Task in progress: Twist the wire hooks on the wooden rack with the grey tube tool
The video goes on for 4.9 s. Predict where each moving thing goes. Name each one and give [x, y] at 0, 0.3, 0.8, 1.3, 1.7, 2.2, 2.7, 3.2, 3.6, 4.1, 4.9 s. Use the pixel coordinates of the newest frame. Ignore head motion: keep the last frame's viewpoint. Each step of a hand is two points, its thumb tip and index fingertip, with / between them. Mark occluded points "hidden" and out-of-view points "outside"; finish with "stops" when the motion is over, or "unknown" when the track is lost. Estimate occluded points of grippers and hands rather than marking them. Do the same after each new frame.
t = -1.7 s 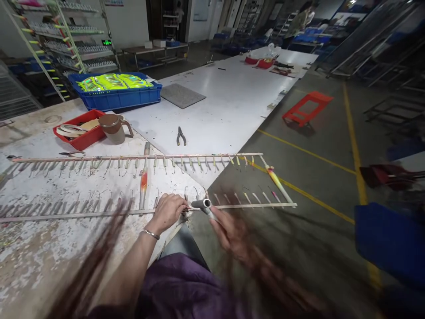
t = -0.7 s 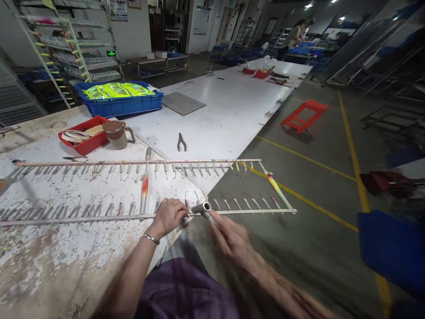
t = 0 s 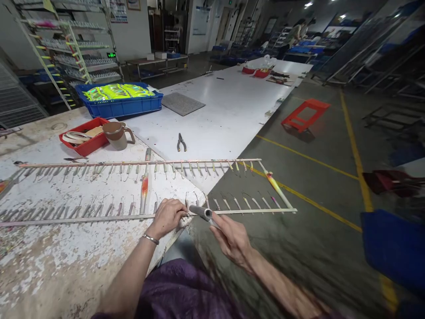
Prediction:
grey T-shaped tube tool: [206, 215] [202, 213] [208, 217] [207, 209] [209, 214] [208, 209] [202, 216] [212, 214] [203, 213] [212, 206] [201, 220]
right hand: [212, 226]/[204, 210] [212, 226]/[204, 210] [214, 226]/[207, 211] [214, 223]/[209, 207] [215, 224]/[208, 209] [216, 223]/[210, 208] [217, 227]/[208, 213] [217, 226]/[209, 211] [214, 225]/[206, 210] [218, 222]/[212, 207] [215, 234]/[205, 222]

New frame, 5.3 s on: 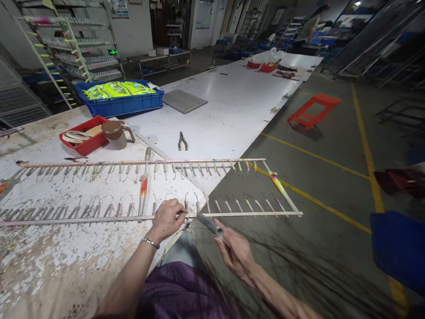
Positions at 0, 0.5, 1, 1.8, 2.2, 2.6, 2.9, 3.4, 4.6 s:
grey T-shaped tube tool: [214, 228] [207, 224] [209, 222] [204, 215] [211, 213] [208, 215] [209, 217] [210, 214] [216, 210]
left hand: [182, 212]/[185, 215] [182, 212]/[186, 215] [183, 212]/[186, 213] [182, 210]/[184, 214] [182, 210]/[184, 214] [182, 211]/[184, 214] [177, 205]/[180, 203] [187, 201]/[183, 206] [195, 210]/[196, 214]
right hand: [219, 237]/[213, 221] [216, 236]/[208, 220] [218, 233]/[210, 216] [216, 229]/[208, 213] [217, 228]/[210, 212] [217, 231]/[210, 213] [217, 233]/[209, 218] [216, 229]/[209, 214] [224, 227]/[217, 210]

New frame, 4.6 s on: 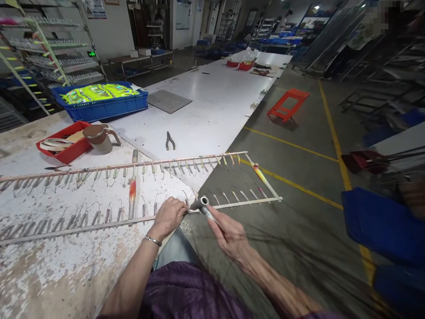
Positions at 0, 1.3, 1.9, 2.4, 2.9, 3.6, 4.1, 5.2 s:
grey T-shaped tube tool: [203, 206] [200, 210] [197, 212] [206, 208] [195, 211] [197, 211] [209, 208] hidden

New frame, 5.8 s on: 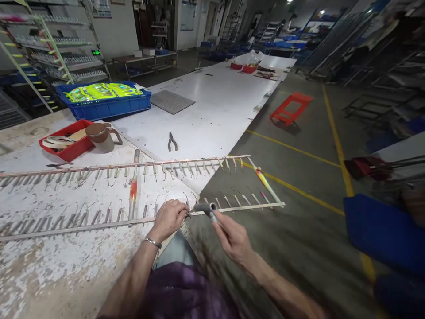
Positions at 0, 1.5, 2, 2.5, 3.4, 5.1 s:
grey T-shaped tube tool: [209, 209] [214, 216] [206, 223] [209, 218] [214, 208] [201, 217]
right hand: [216, 223]/[208, 208] [221, 229]/[214, 213] [219, 233]/[210, 218] unknown

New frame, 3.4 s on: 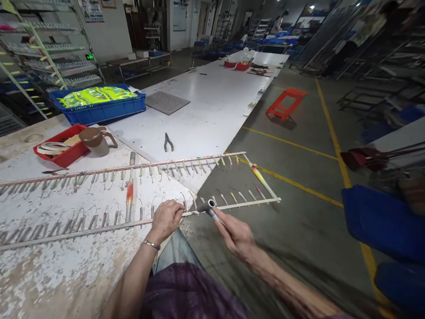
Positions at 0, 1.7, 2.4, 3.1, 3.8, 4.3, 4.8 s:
grey T-shaped tube tool: [210, 207] [198, 216] [197, 207] [208, 204] [209, 205] [198, 214] [208, 209]
right hand: [217, 223]/[209, 208] [211, 226]/[202, 213] [207, 217]/[199, 207] [214, 218]/[209, 205] [216, 221]/[208, 206] [212, 224]/[203, 210] [216, 225]/[208, 210]

